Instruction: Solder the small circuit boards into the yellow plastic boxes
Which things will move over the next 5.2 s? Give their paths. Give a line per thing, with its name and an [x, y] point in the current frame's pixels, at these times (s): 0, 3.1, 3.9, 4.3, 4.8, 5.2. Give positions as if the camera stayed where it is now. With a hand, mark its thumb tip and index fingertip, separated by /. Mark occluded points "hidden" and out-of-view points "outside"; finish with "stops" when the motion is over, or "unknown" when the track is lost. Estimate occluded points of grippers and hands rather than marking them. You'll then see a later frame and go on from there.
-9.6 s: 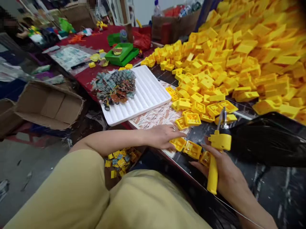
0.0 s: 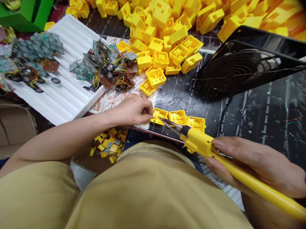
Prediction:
yellow soldering gun: [207, 146] [208, 138] [194, 141] [210, 139] [204, 139] [216, 132]
left hand: [147, 116]/[148, 117] [151, 112]/[150, 116] [154, 112]/[151, 116] [154, 113]/[151, 116] [154, 112]/[150, 116] [157, 124]/[163, 103]
right hand: [205, 153]/[209, 142] [206, 147]/[210, 130] [193, 149]/[198, 151] [214, 148]/[215, 148] [209, 150]/[209, 148] unknown

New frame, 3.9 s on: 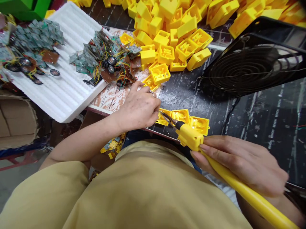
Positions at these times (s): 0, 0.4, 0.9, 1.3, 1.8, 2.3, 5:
yellow soldering gun: [196, 142] [214, 141] [208, 141] [221, 135] [237, 127] [222, 121] hidden
yellow plastic box: [164, 117] [164, 117] [164, 117] [163, 117] [151, 115] [148, 117] [152, 117]
left hand: [155, 110]/[152, 114] [155, 111]/[152, 115] [156, 110]/[151, 114] [158, 122]/[165, 101] [149, 125]/[153, 97] [149, 123]/[149, 101] [144, 111]/[145, 113]
right hand: [194, 151]/[200, 153] [218, 151]/[219, 151] [212, 152]/[212, 151] unknown

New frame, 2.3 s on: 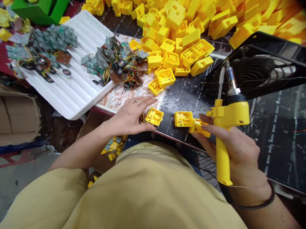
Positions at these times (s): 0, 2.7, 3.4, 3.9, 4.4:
yellow soldering gun: [226, 122] hidden hidden [214, 113] [200, 105]
yellow plastic box: [154, 116] [157, 118] [157, 118] [97, 141] hidden
left hand: [155, 123]/[155, 102] [150, 111]/[150, 113] [156, 127]/[161, 108] [129, 103]/[129, 96] [124, 40]/[118, 49]

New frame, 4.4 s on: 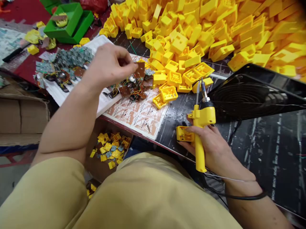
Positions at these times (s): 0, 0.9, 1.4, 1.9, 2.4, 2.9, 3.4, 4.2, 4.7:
yellow soldering gun: [201, 122] [221, 141] hidden hidden [214, 166] [225, 169] [226, 165] [214, 165] [226, 173]
yellow plastic box: [185, 134] [177, 136] stops
left hand: [136, 64]/[130, 70] [160, 117]/[154, 115] [166, 130]/[164, 133] [169, 128]/[169, 130] [170, 127]/[168, 129] [170, 126]/[167, 128] [169, 134]/[170, 126] [171, 128]/[167, 128] [168, 133]/[165, 137]
right hand: [182, 139]/[186, 131] [195, 146]/[198, 146] unknown

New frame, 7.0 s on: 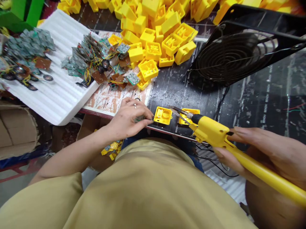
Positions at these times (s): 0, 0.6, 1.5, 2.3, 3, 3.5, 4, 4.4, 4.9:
yellow soldering gun: [215, 135] [206, 141] hidden [193, 93] [199, 93] [201, 110] [203, 129] [191, 128] [200, 129]
yellow plastic box: [189, 116] [189, 116] [189, 116] [167, 105] [162, 103] stops
small green circuit board: [140, 118] [150, 113] hidden [140, 117] stops
left hand: [151, 118]/[149, 119] [155, 110]/[154, 114] [154, 111]/[154, 113] [140, 106]/[141, 101] [152, 99]/[152, 104] [150, 98]/[152, 100] [151, 102]/[151, 106] stops
right hand: [213, 144]/[226, 125] [211, 150]/[214, 147] unknown

